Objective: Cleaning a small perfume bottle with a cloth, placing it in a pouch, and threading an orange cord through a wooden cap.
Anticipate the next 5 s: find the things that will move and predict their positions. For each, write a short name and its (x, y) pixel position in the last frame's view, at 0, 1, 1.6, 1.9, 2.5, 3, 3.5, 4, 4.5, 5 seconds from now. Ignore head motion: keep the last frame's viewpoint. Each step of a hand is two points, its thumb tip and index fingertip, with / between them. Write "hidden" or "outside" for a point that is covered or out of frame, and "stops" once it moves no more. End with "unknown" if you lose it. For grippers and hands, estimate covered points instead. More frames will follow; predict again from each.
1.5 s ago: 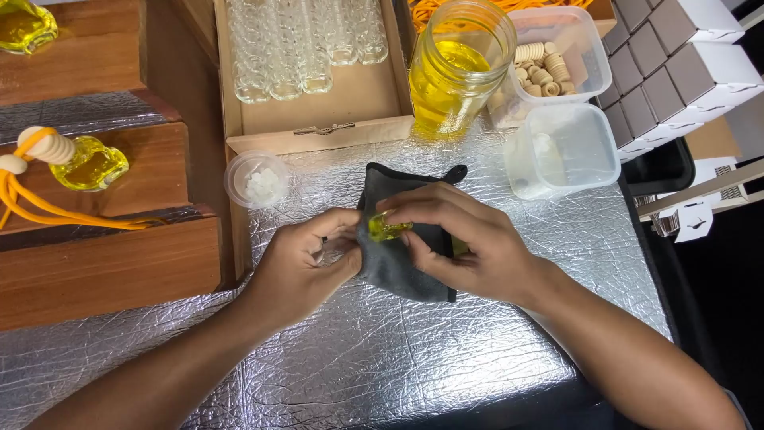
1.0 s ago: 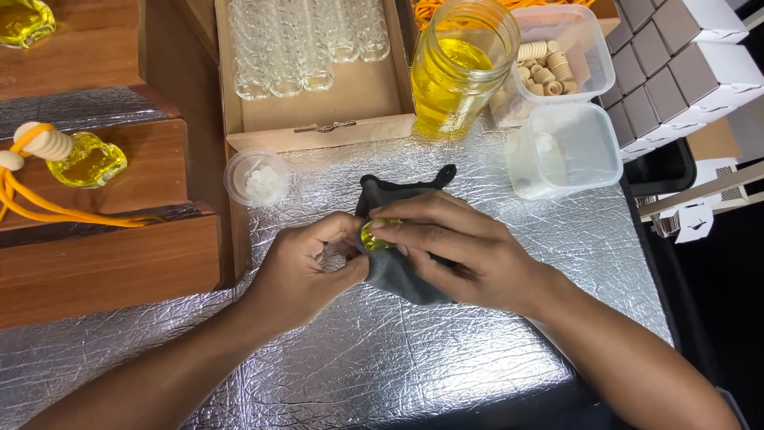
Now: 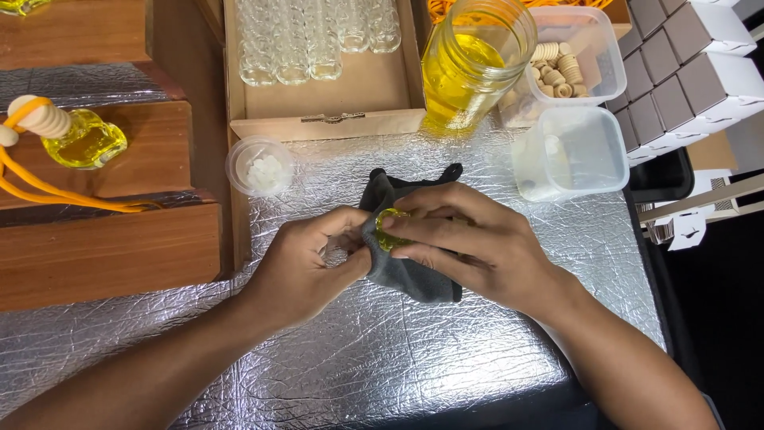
small glass bottle of yellow perfume: (393, 229) (386, 212) (392, 216) (394, 219) (393, 227) (391, 230) (397, 250) (391, 246) (388, 245) (383, 249)
grey and yellow-green cleaning cloth: (408, 248) (404, 240) (402, 239) (398, 238) (398, 243) (399, 241) (392, 238) (390, 260) (388, 262) (386, 266)
left hand: (377, 259)/(385, 238) (366, 241)/(377, 229) (364, 243)/(372, 224) (359, 237)/(366, 222) (368, 255)/(389, 220) (369, 248)/(392, 222) (386, 272)/(397, 247) (386, 270)/(390, 242) (381, 274)/(392, 241) (378, 267)/(381, 253)
right hand: (402, 259)/(390, 227) (423, 229)/(393, 213) (408, 238)/(396, 190) (403, 255)/(402, 205) (390, 269)/(414, 225) (401, 261)/(389, 206) (391, 266)/(401, 227) (393, 269)/(393, 230) (383, 270)/(391, 226) (377, 278)/(384, 227)

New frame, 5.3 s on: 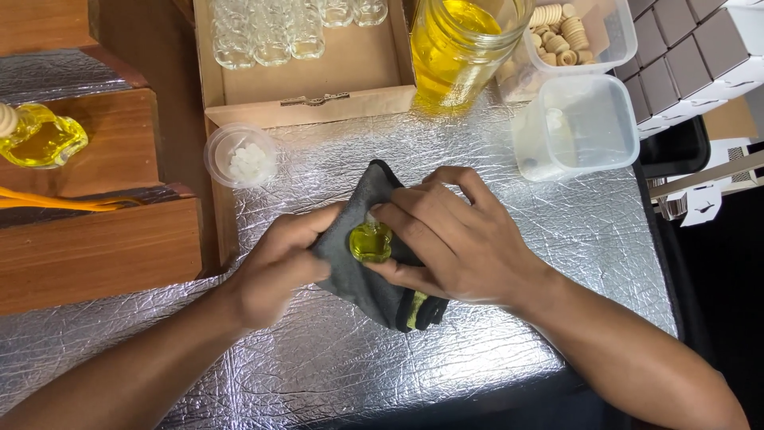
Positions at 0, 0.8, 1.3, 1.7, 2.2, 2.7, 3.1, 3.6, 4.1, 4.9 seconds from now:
small glass bottle of yellow perfume: (370, 241) (389, 212) (390, 212) (375, 235) (383, 234) (377, 233) (376, 243) (378, 226) (379, 226) (392, 218)
left hand: (333, 269)/(374, 249) (346, 226)/(367, 216) (354, 231)/(372, 196) (368, 270)/(374, 227) (376, 262)/(382, 224) (371, 256)/(377, 223) (362, 243)/(376, 221) (377, 257)/(372, 214) (368, 249)/(369, 203) (352, 237)/(373, 237)
right hand: (365, 258)/(382, 209) (380, 237)/(399, 179) (383, 237)/(399, 178) (371, 263)/(377, 217) (370, 261)/(381, 212) (362, 253)/(381, 202) (360, 263)/(377, 210) (372, 258)/(374, 207) (379, 258)/(379, 200) (387, 245)/(396, 190)

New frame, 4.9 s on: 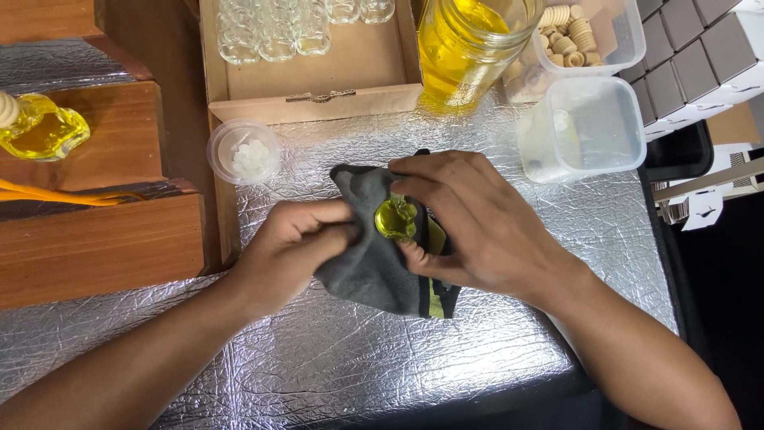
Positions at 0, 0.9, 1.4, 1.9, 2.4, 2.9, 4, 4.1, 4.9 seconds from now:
small glass bottle of yellow perfume: (396, 219) (398, 234) (383, 217) hidden hidden hidden (377, 232) (374, 230) (382, 230)
grey and yellow-green cleaning cloth: (382, 245) (379, 250) (378, 248) (379, 257) stops
left hand: (355, 237)/(376, 237) (367, 235)/(383, 208) (362, 237)/(383, 212) (382, 255)/(379, 225) (380, 263)/(375, 230) (378, 252)/(375, 228) (371, 248)/(378, 203) (365, 246)/(371, 214) (388, 271)/(387, 240)
right hand: (391, 245)/(401, 191) (384, 259)/(391, 205) (374, 247)/(381, 181) (372, 263)/(377, 212) (370, 275)/(378, 214) (369, 271)/(374, 215) (372, 262)/(371, 204) (374, 263)/(368, 202) (375, 269)/(392, 232)

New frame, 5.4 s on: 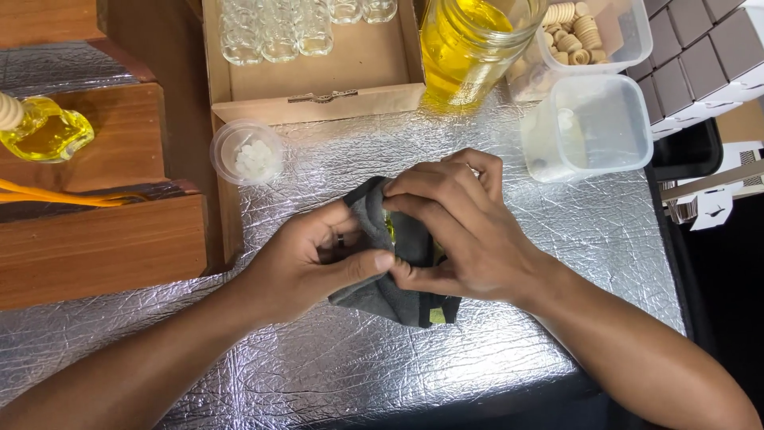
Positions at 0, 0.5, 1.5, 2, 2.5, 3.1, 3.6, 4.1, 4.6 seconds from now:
small glass bottle of yellow perfume: (390, 229) (388, 226) (386, 228) (385, 229) (384, 240) (382, 253) (381, 247) (382, 255) (377, 246)
grey and yellow-green cleaning cloth: (387, 256) (386, 253) (375, 252) (381, 250) (375, 255) (366, 254) (375, 253) stops
left hand: (384, 264)/(392, 235) (386, 260)/(389, 232) (382, 269)/(395, 204) (387, 267)/(390, 205) (375, 252)/(382, 214) (369, 239)/(370, 202) (372, 244)/(373, 219) (377, 249)/(375, 225) (361, 226)/(368, 210)
right hand: (380, 260)/(389, 205) (377, 259)/(391, 206) (380, 257)/(379, 222) (377, 253)/(389, 200) (376, 247)/(374, 223) (382, 253)/(378, 221) (382, 250)/(369, 218) (383, 270)/(371, 227) (379, 267)/(372, 218)

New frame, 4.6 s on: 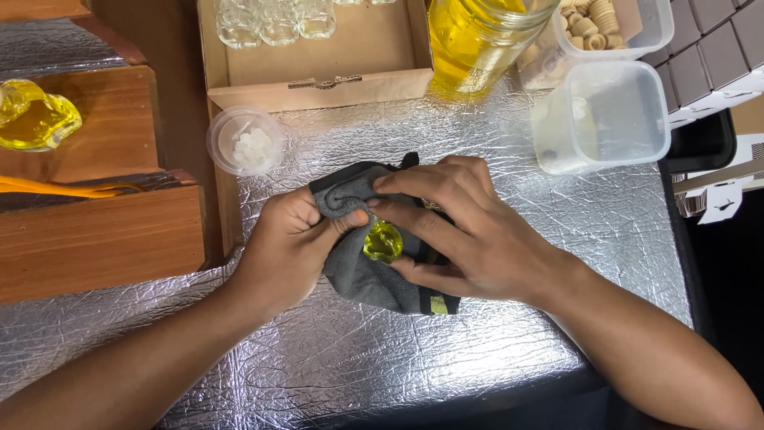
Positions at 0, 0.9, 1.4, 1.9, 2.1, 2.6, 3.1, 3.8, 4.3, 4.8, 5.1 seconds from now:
small glass bottle of yellow perfume: (382, 240) (386, 254) (384, 246) (401, 231) (398, 228) (392, 240) (385, 230) (386, 223) (390, 222) (400, 215) (386, 208)
grey and yellow-green cleaning cloth: (377, 246) (378, 244) (381, 246) (389, 245) (389, 244) (387, 251) (389, 247) (393, 244) (398, 243) stops
left hand: (365, 219)/(372, 202) (375, 232)/(388, 210) (368, 218)/(379, 194) (385, 258)/(399, 202) (384, 248)/(399, 204) (377, 236)/(395, 203) (374, 233)/(392, 203) (377, 236)/(393, 216) (377, 235)/(393, 213) (383, 250)/(403, 217) (377, 235)/(388, 189)
right hand: (384, 262)/(377, 211) (382, 249)/(385, 205) (390, 264)/(388, 211) (385, 256)/(401, 204) (389, 242)/(396, 200) (377, 260)/(392, 204) (385, 255)/(383, 193) (412, 217)/(391, 197) (413, 213)/(392, 189) (423, 196)/(412, 183) (416, 198)/(405, 192)

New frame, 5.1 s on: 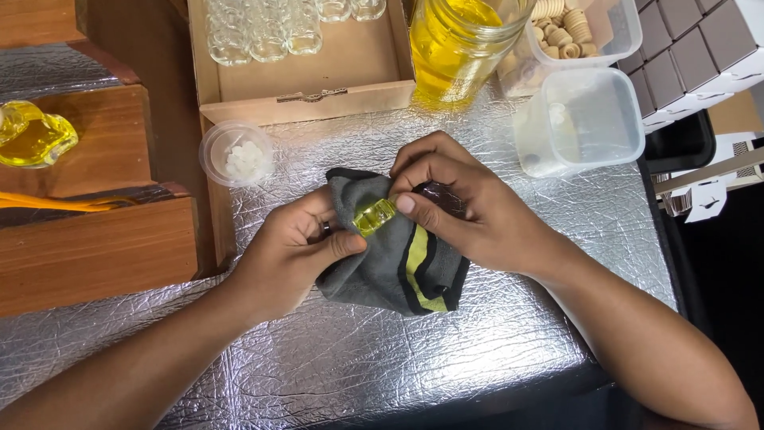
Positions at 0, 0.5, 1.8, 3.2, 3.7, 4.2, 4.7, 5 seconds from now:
small glass bottle of yellow perfume: (375, 215) (399, 181) (393, 143) stops
grey and yellow-green cleaning cloth: (389, 248) (388, 246) (372, 254) (439, 308) (431, 397) (176, 419) outside outside
left hand: (366, 241)/(376, 196) (352, 228)/(357, 242) (335, 229)/(374, 216) (407, 300)/(413, 228) (390, 358)/(431, 302) outside/(198, 361) (261, 372)/(280, 315) (427, 302)/(490, 285)
right hand: (401, 203)/(390, 198) (429, 167)/(423, 168) (422, 193)/(400, 165) (413, 219)/(436, 221) (411, 216)/(432, 222) (400, 234)/(423, 243) (414, 226)/(404, 211) (574, 87)/(542, 76)

